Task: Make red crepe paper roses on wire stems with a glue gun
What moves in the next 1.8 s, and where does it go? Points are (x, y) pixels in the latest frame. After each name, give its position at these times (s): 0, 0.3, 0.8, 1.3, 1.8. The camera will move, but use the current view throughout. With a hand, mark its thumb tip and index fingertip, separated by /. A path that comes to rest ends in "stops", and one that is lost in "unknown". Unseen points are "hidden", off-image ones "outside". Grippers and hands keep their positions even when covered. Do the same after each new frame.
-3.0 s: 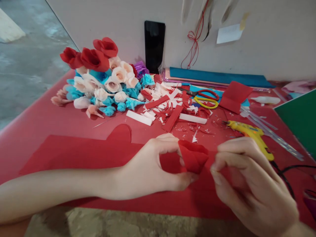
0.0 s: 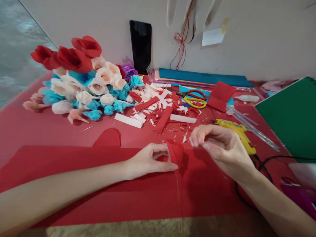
right hand: (200, 143)/(201, 146) (200, 144)/(201, 146) (196, 143)/(202, 143) (199, 130)/(197, 130) (198, 131)/(198, 126)

